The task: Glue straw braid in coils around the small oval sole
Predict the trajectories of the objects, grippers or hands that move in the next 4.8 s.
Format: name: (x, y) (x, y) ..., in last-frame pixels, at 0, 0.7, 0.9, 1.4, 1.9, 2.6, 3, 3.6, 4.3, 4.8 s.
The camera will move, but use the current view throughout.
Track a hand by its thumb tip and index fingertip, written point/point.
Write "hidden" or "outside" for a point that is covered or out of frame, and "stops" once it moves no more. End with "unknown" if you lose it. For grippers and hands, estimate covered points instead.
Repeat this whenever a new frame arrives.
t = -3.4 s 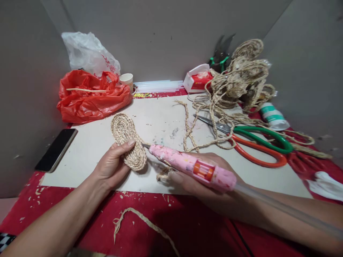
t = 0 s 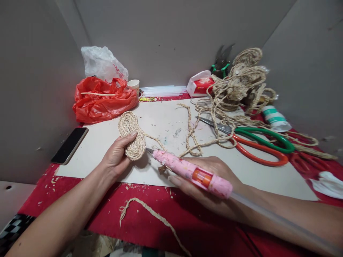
small oval woven straw sole: (132, 135) (132, 135) (132, 135) (108, 121) (74, 113) hidden hidden (155, 108) (158, 110) (153, 109)
pink hot glue gun: (191, 173) (187, 180) (185, 181) (168, 195) (161, 171) (232, 214) stops
long straw braid: (188, 151) (188, 151) (188, 151) (188, 151) (188, 151) (246, 136) (235, 161) (217, 170) (200, 170) (191, 166)
left hand: (137, 136)/(138, 134) (138, 135)/(139, 133) (137, 135)/(138, 133) (118, 122)/(115, 120) (98, 115)/(88, 105) unknown
right hand: (174, 178)/(171, 178) (171, 185)/(190, 192) (169, 186)/(189, 192) (172, 200)/(180, 200) (170, 181)/(175, 168) unknown

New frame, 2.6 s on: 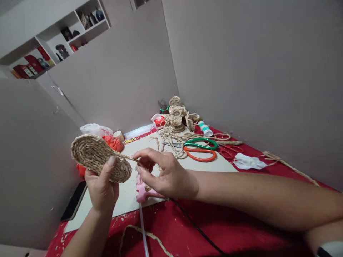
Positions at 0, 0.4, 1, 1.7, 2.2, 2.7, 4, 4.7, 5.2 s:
small oval woven straw sole: (101, 158) (104, 159) (112, 158) (115, 158) (114, 158) hidden (128, 178) (130, 190) (133, 193)
long straw braid: (135, 160) (136, 169) (139, 175) (139, 178) (138, 178) (139, 167) (149, 177) (147, 180) (150, 184)
left hand: (114, 157)/(106, 150) (116, 156)/(110, 153) (118, 155)/(112, 150) stops
right hand: (141, 170)/(132, 162) (142, 175)/(130, 167) (141, 173)/(131, 167) (138, 172)/(140, 173) (136, 174)/(137, 174) (136, 165)/(140, 158) (138, 166)/(135, 161) (138, 177)/(134, 173) (139, 179)/(134, 175)

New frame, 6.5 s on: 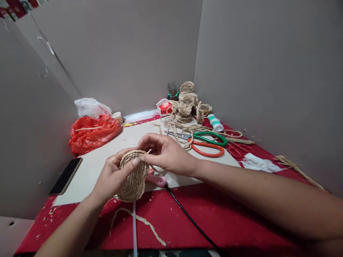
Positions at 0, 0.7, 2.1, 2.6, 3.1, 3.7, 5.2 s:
small oval woven straw sole: (133, 176) (123, 171) (120, 167) (122, 156) (122, 159) (122, 160) (63, 154)
long straw braid: (154, 168) (142, 163) (177, 163) (182, 166) (184, 169) (188, 167) (129, 134)
left hand: (140, 161)/(141, 151) (122, 155)/(123, 152) (113, 150)/(112, 148) (117, 151)/(120, 145) (119, 150)/(131, 146) (115, 151)/(131, 148) (53, 156)/(61, 146)
right hand: (140, 160)/(140, 152) (137, 161)/(131, 153) (135, 171)/(127, 167) (134, 166)/(129, 164) (132, 166)/(131, 169) (138, 169)/(137, 166) (150, 110)/(146, 110)

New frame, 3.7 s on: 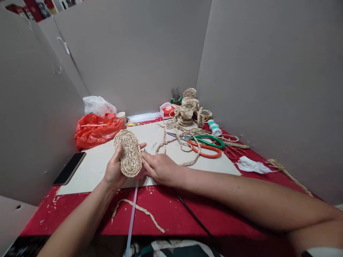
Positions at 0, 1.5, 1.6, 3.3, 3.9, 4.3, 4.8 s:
small oval woven straw sole: (128, 153) (71, 145) (74, 145) (64, 145) (103, 144) (109, 149) (106, 151)
long straw braid: (188, 163) (130, 132) (136, 150) hidden (122, 152) stops
left hand: (122, 144)/(137, 142) (61, 146)/(70, 137) (63, 145)/(72, 136) (54, 142)/(64, 134) (99, 139)/(105, 135) (109, 140)/(109, 139) (104, 140)/(106, 137)
right hand: (142, 163)/(140, 160) (155, 110)/(152, 109) (159, 123)/(155, 124) unknown

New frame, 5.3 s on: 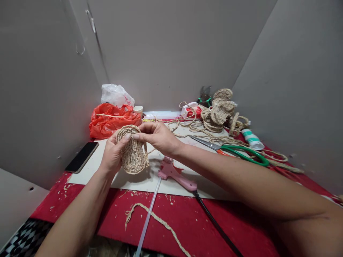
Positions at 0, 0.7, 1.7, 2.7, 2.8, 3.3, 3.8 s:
small oval woven straw sole: (132, 149) (130, 153) (120, 139) (125, 133) (129, 134) (148, 155) (148, 159)
pink hot glue gun: (171, 172) (171, 172) (171, 172) (221, 139) (227, 130) (204, 151) (202, 151)
long straw braid: (152, 151) (152, 151) (157, 151) (164, 135) stops
left hand: (131, 136)/(132, 130) (127, 135)/(129, 133) (117, 128)/(121, 128) (132, 137)/(133, 133) (133, 138)/(136, 131) (148, 161)/(160, 158) (149, 164)/(157, 161)
right hand: (132, 139)/(137, 138) (132, 143)/(135, 142) (166, 153)/(164, 149) (207, 143)/(208, 150) (211, 134)/(210, 142) (188, 161)/(174, 148) (182, 156)/(171, 151)

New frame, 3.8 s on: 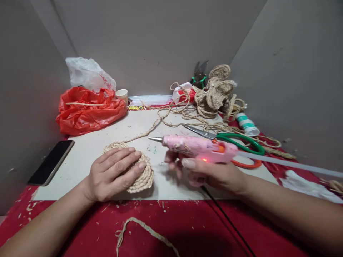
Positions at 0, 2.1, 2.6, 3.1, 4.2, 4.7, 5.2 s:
small oval woven straw sole: (131, 168) (136, 174) (136, 173) (134, 173) (134, 175) (133, 177) (132, 175)
pink hot glue gun: (199, 149) hidden hidden hidden (221, 186) (220, 186) hidden
left hand: (133, 174)/(143, 170) (140, 179)/(151, 172) (136, 178)/(149, 170) (133, 178)/(144, 167) (131, 180)/(145, 169) (130, 184)/(144, 171) (132, 178)/(144, 168)

